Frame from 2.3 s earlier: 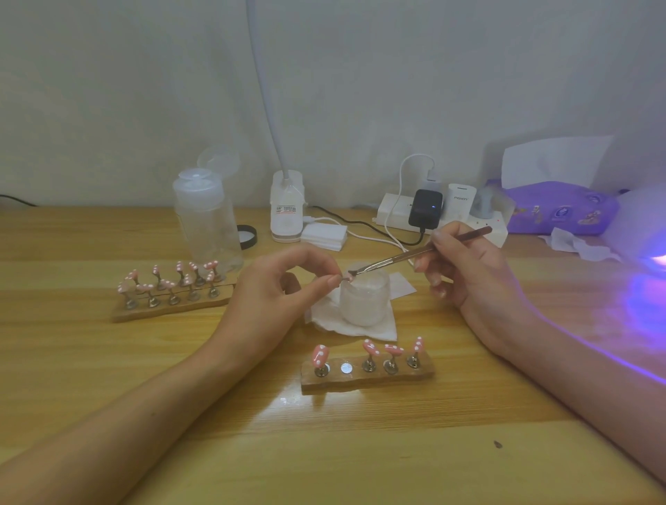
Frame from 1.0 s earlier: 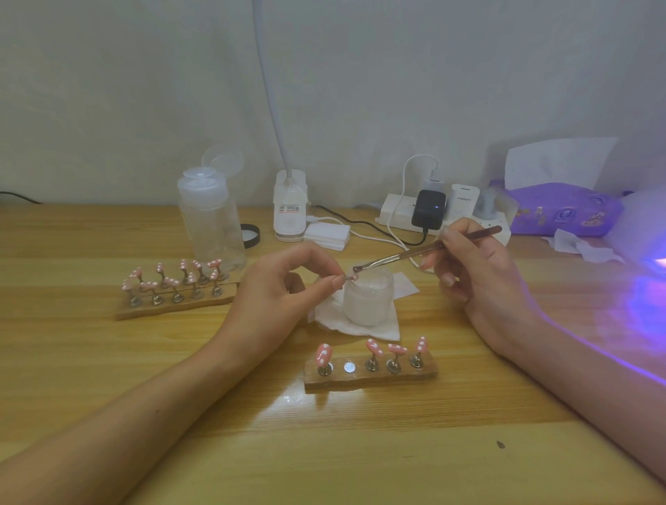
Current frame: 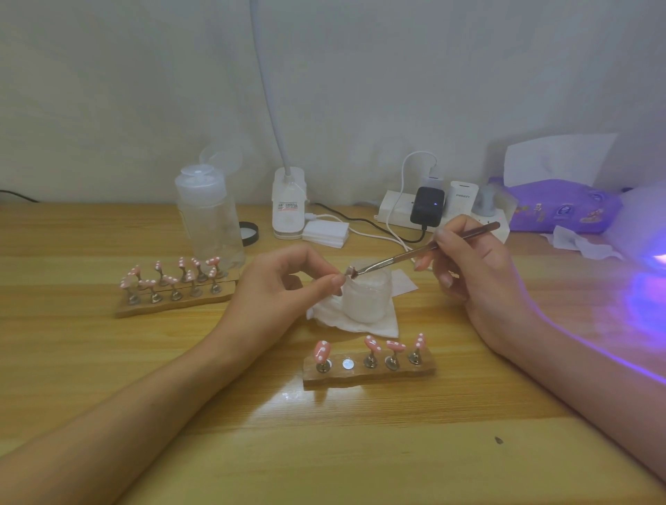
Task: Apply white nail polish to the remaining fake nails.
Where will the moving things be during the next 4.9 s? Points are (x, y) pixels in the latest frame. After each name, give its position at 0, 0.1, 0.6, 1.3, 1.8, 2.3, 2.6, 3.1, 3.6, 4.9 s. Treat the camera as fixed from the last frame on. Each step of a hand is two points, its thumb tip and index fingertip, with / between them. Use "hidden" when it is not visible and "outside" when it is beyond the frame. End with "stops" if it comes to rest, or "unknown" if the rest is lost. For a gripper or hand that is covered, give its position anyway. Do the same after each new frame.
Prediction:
right hand: (434, 223)/(446, 240) (441, 225)/(450, 240) (445, 221)/(456, 238) (441, 223)/(452, 243) (447, 221)/(458, 240) (438, 228)/(448, 244) stops

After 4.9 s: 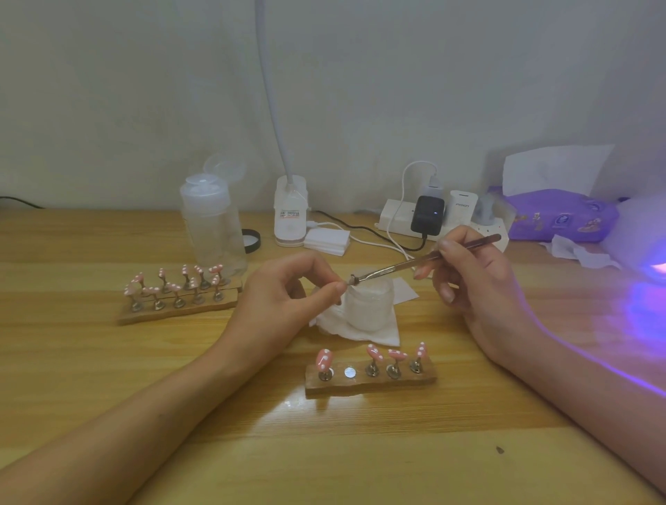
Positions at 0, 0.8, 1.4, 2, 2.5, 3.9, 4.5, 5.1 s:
brown-handled nail brush: (426, 259) (431, 256) (431, 256) (434, 255) (434, 258) (432, 261) (471, 244) (446, 251)
right hand: (440, 236)/(447, 253) (444, 236)/(450, 252) (444, 233)/(451, 252) (450, 231)/(457, 252) (448, 232)/(457, 251) (439, 237)/(452, 253) (475, 230)/(480, 230) (462, 222)/(471, 242)

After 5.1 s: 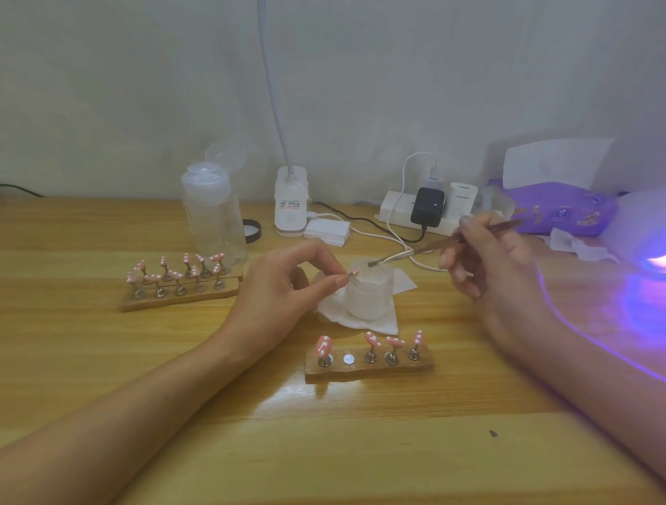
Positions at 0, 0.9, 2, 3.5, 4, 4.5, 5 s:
pink dotted fake nail on metal peg: (352, 274) (352, 274) (326, 197) (348, 346) stops
pink dotted fake nail on metal peg: (371, 347) (371, 347) (371, 347) (373, 346) (373, 342) (375, 350) (331, 236)
left hand: (346, 278)/(340, 282) (345, 278)/(339, 281) (345, 206)/(333, 210) (374, 358)/(374, 347) (382, 358)/(373, 345) (379, 360)/(373, 349) (352, 251)/(335, 244)
right hand: (462, 213)/(470, 232) (449, 224)/(456, 243) (453, 229)/(461, 245) (456, 229)/(462, 246) (454, 230)/(460, 246) (453, 229)/(458, 245) (454, 223)/(462, 243)

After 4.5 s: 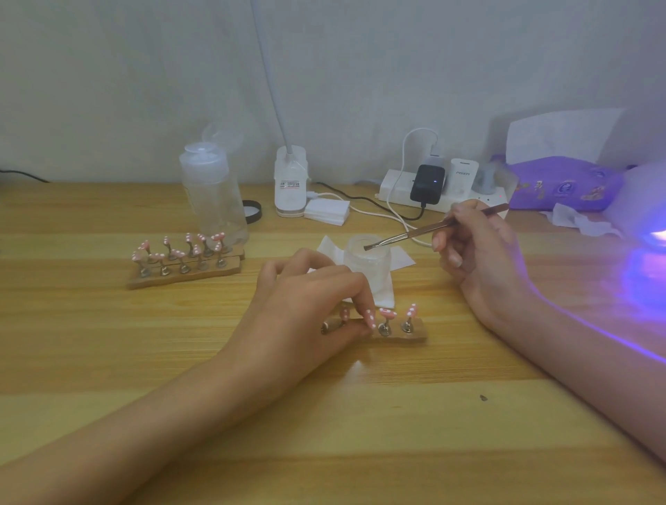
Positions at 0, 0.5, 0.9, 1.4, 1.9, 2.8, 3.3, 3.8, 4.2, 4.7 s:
brown-handled nail brush: (436, 227) (439, 220) (416, 215) (434, 226) (434, 221) (422, 226) stops
pink dotted fake nail on metal peg: (370, 322) (324, 209) (327, 208) (343, 237) (348, 246) stops
left hand: (374, 331)/(368, 321) (343, 223)/(328, 217) (334, 218)/(338, 216) (341, 243)/(343, 237) (340, 251)/(336, 249) (343, 253)/(336, 252) stops
right hand: (451, 205)/(454, 219) (451, 197)/(457, 216) (410, 194)/(419, 213) (446, 200)/(450, 218) (451, 202)/(451, 218) (438, 202)/(442, 220) (439, 198)/(441, 219) (444, 196)/(447, 216) (437, 200)/(441, 220) (443, 196)/(449, 218)

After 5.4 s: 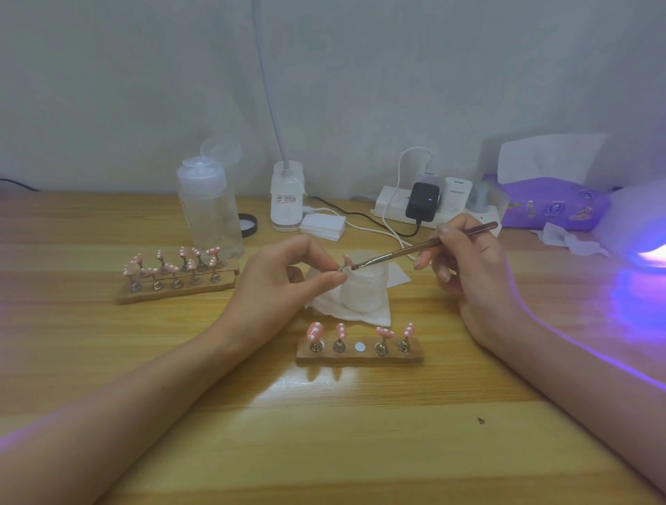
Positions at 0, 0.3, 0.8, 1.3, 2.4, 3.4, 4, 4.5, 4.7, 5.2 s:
brown-handled nail brush: (425, 246) (429, 227) (410, 232) (431, 243) (423, 245) stops
left hand: (344, 275)/(332, 276) (334, 260)/(337, 258) (331, 266)/(334, 261) (337, 265)/(335, 260) (336, 270)/(336, 270) stops
right hand: (437, 222)/(446, 239) (437, 200)/(446, 221) (405, 207)/(421, 227) (447, 225)/(446, 240) (436, 221)/(441, 239) (440, 217)/(444, 235) (441, 217)/(445, 236) (444, 218)/(450, 236) (438, 223)/(442, 241) (442, 217)/(445, 236)

